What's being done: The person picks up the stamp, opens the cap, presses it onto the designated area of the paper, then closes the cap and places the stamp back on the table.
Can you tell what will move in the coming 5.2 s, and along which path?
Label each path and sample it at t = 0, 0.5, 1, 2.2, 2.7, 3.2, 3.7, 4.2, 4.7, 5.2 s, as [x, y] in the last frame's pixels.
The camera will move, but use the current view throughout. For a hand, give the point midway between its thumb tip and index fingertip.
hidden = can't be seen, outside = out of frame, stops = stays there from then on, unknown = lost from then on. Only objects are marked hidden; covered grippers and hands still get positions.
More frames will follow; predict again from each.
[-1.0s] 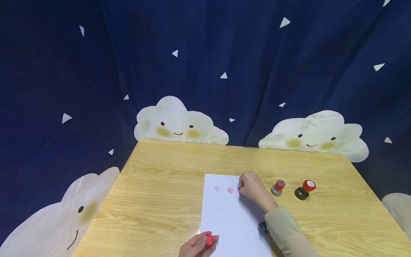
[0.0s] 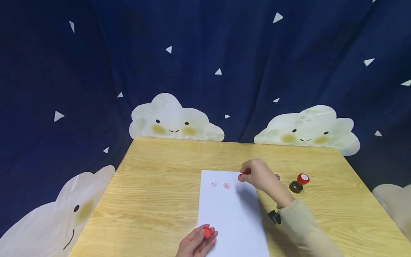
small red stamp: [244, 176] [239, 189] [222, 215] [221, 224] [221, 224] [221, 224] [220, 221] [223, 219] [247, 187] [257, 178]
round red stamp cap: [207, 232] [212, 225] [214, 224] [212, 226] [212, 227] [212, 227] [212, 224] [216, 221] [241, 188] hidden
left hand: [209, 226] [213, 220] [214, 219] [214, 222] [213, 223] [215, 222] [214, 220] [216, 217] [209, 219] [206, 222]
right hand: [242, 178] [235, 191] [220, 217] [216, 226] [216, 227] [216, 228] [216, 224] [219, 221] [242, 188] [256, 179]

